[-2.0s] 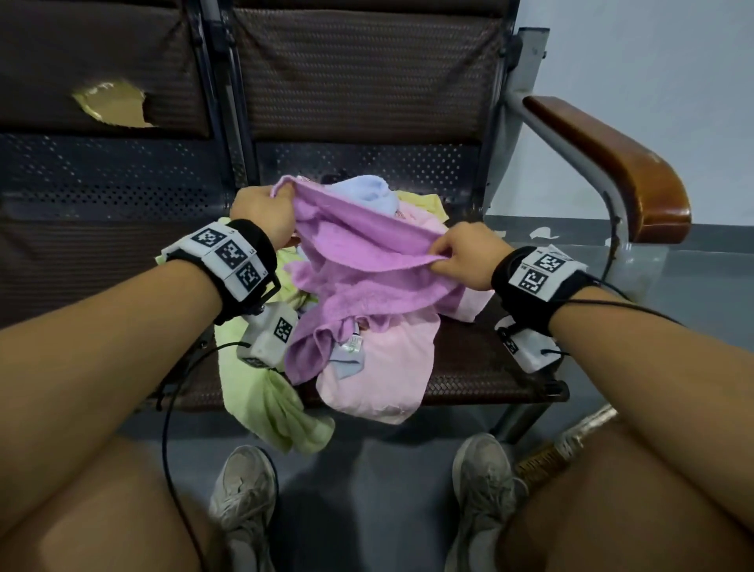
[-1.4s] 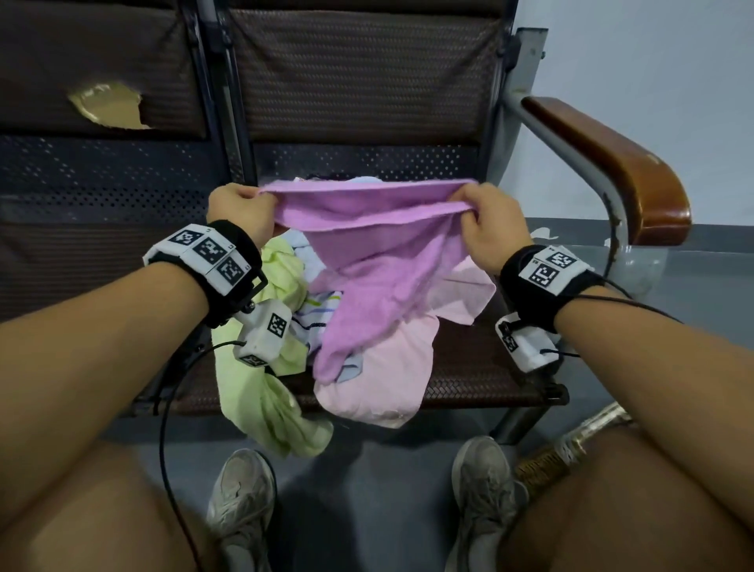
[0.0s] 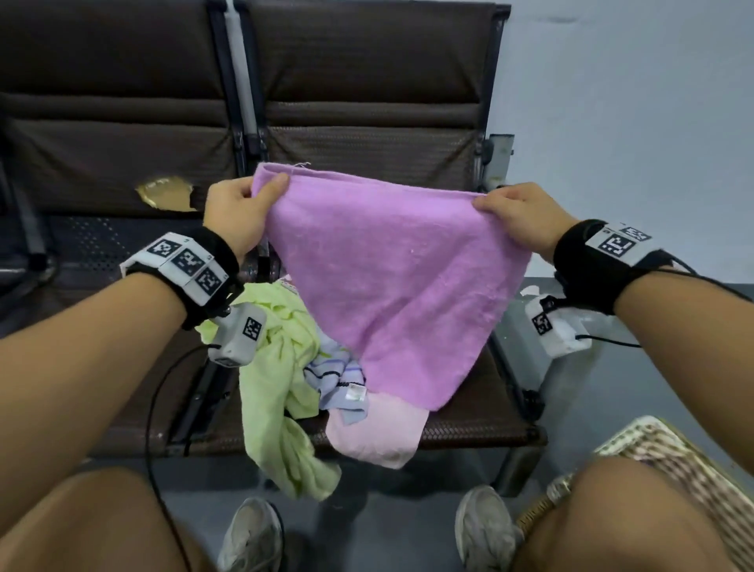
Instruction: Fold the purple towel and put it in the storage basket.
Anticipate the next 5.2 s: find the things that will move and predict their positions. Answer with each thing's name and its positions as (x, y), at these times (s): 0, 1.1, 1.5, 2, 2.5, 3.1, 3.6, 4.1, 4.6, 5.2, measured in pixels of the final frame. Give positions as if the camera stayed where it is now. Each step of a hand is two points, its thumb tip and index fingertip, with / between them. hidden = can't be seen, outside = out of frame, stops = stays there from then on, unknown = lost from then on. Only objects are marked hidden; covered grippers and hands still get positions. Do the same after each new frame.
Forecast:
purple towel: (395, 277) (420, 302) (421, 256) (402, 313) (400, 352) (390, 344) (396, 357) (398, 358) (421, 348) (737, 483)
left hand: (285, 175)/(284, 200) (392, 230)/(396, 241) (390, 177)/(391, 158) (358, 323)/(360, 319) (363, 329)/(369, 327) (369, 383)/(375, 345) (361, 328)/(354, 340) (375, 340)/(353, 354) (417, 315)/(400, 292) (690, 493)/(689, 474)
right hand: (472, 196)/(478, 225) (440, 228)/(427, 223) (459, 182)/(466, 189) (450, 319)/(449, 330) (441, 331)/(447, 333) (413, 384)/(411, 353) (431, 338)/(442, 346) (428, 343)/(430, 346) (429, 311)/(431, 321) (735, 432)/(730, 429)

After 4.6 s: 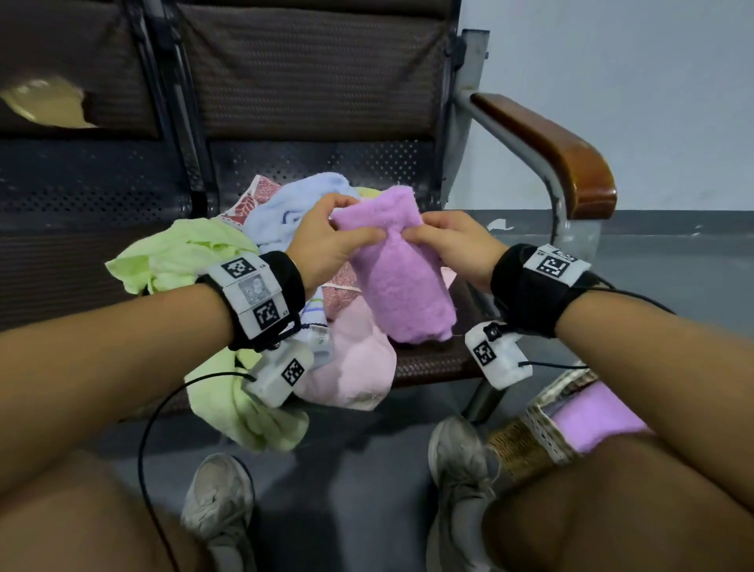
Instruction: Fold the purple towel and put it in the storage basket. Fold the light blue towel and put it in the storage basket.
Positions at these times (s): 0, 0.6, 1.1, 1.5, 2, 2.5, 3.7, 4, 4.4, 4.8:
purple towel: (398, 265) (736, 391) (729, 554) (738, 559) outside hidden hidden hidden hidden hidden
light blue striped towel: (289, 212) (289, 212) (289, 212) (289, 212) (289, 212) (289, 212) (336, 276) (332, 274) (328, 247) (334, 261)
left hand: (388, 237)/(365, 212) (671, 405)/(668, 387) (689, 538)/(655, 519) (693, 518)/(681, 521) (576, 316)/(578, 317) (329, 282)/(327, 278) (325, 269)/(332, 267) (320, 255)/(329, 244) (325, 241)/(298, 229) (268, 207)/(271, 209)
right hand: (402, 233)/(404, 247) (716, 342)/(709, 340) (742, 534)/(747, 537) (728, 495)/(732, 500) (567, 300)/(551, 307) (365, 284)/(360, 282) (326, 268)/(314, 239) (367, 295)/(371, 298) (356, 262)/(378, 221) (387, 257)/(403, 253)

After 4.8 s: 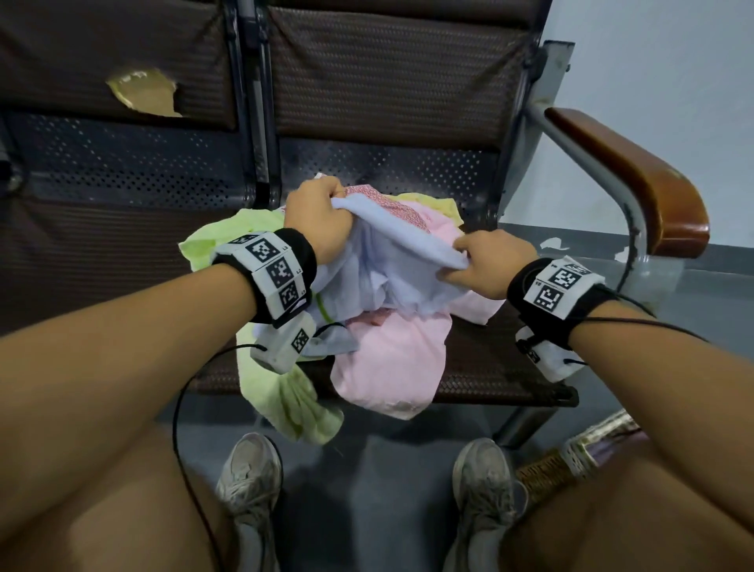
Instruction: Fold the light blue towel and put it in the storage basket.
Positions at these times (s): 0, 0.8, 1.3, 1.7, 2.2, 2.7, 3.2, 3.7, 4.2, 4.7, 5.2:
light blue striped towel: (383, 265) (391, 280) (392, 276) (399, 260) (397, 272) (394, 246) (394, 254) (382, 266) (389, 268) (389, 269) (410, 262)
left hand: (334, 209)/(338, 212) (412, 268)/(389, 238) (350, 228)/(372, 223) (372, 209)/(375, 218) (409, 212)/(429, 205) (361, 184)/(383, 179) (363, 200)/(373, 195) (373, 211)/(392, 207) (398, 208)/(389, 206) (324, 214)/(334, 216) (346, 191)/(346, 190)
right hand: (442, 270)/(458, 267) (463, 264)/(457, 243) (440, 271)/(448, 265) (453, 239)/(467, 244) (401, 252)/(417, 269) (426, 205)/(434, 228) (429, 217)/(444, 235) (387, 265)/(409, 278) (433, 253)/(432, 268) (451, 272)/(466, 281) (462, 254)/(483, 265)

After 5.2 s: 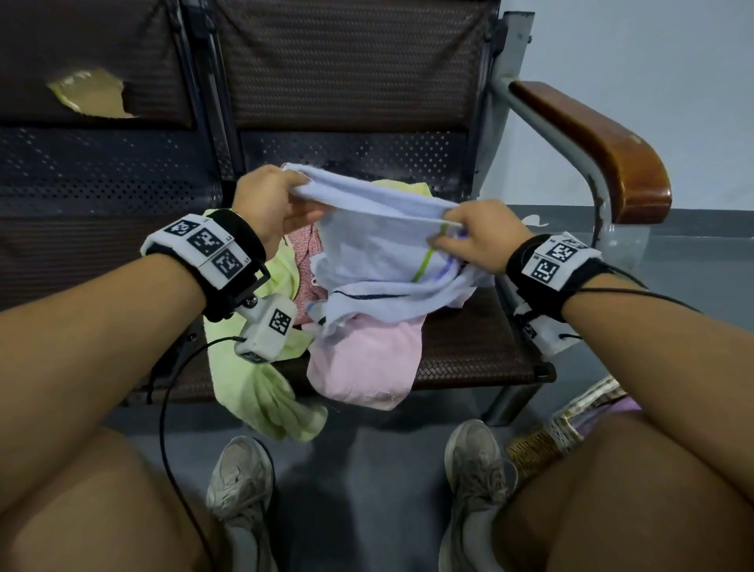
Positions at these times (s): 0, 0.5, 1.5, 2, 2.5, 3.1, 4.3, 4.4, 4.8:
light blue striped towel: (383, 250) (376, 253) (363, 255) (363, 253) (359, 191) (391, 196) (386, 126) (379, 209) (380, 307)
left hand: (304, 181)/(304, 181) (289, 198)/(299, 211) (259, 197)/(264, 201) (294, 212)/(286, 202) (233, 48)/(247, 72) (361, 71)/(375, 101) (336, 140)/(325, 121) (338, 219)/(346, 208) (338, 284)/(342, 290)
right hand: (431, 238)/(452, 248) (457, 227)/(431, 224) (446, 242)/(429, 243) (476, 207)/(465, 215) (468, 76)/(473, 124) (427, 92)/(405, 106) (439, 110)/(446, 133) (425, 199)/(444, 215) (415, 291)/(418, 291)

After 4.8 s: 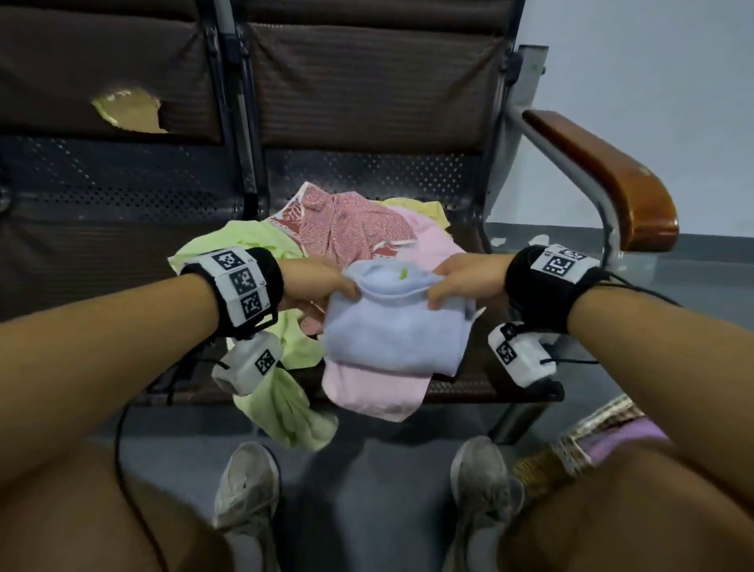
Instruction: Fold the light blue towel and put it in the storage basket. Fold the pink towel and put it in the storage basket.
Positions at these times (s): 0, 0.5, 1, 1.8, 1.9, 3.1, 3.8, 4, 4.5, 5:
light blue striped towel: (396, 321) (393, 307) (389, 288) (404, 306) (409, 297) (636, 455) (612, 463) (612, 463) (612, 463) hidden
pink towel: (377, 387) (377, 387) (377, 387) (377, 387) (377, 387) (377, 387) (377, 387) (377, 387) (377, 387) (388, 322)
left hand: (356, 297)/(359, 303) (367, 285)/(367, 273) (359, 306)/(354, 307) (393, 270)/(373, 272) (400, 262)/(383, 252) (640, 464)/(626, 460) (632, 433)/(631, 438) (598, 371)/(594, 376) (399, 317)/(400, 309) (411, 293)/(407, 255)
right hand: (429, 307)/(431, 307) (410, 270)/(409, 265) (420, 300)/(430, 309) (409, 296)/(407, 253) (395, 275)/(394, 240) (688, 436)/(693, 441) (654, 415)/(651, 404) (591, 375)/(594, 378) (444, 318)/(445, 284) (412, 258)/(403, 256)

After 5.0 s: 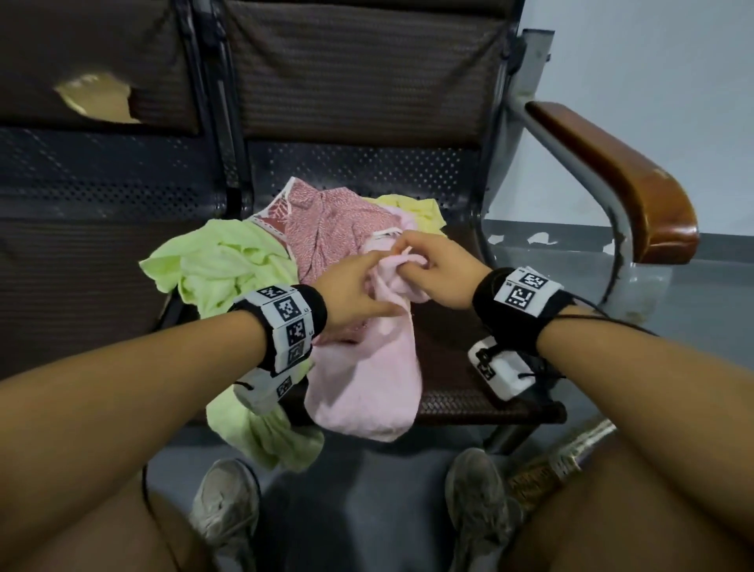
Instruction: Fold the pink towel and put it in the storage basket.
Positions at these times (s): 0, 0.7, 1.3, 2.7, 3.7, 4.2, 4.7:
pink towel: (377, 336) (377, 296) (358, 308) (370, 293) (372, 285) (379, 296) (371, 294)
left hand: (402, 305)/(399, 262) (349, 259)/(351, 260) (353, 226)/(350, 240) (327, 204)/(338, 203) (260, 200)/(281, 172) (250, 225)/(274, 232) (240, 205)/(258, 222)
right hand: (404, 266)/(394, 264) (425, 235)/(417, 229) (399, 267)/(407, 275) (450, 252)/(408, 256) (427, 277)/(437, 289) (445, 274)/(445, 283) (488, 244)/(451, 233)

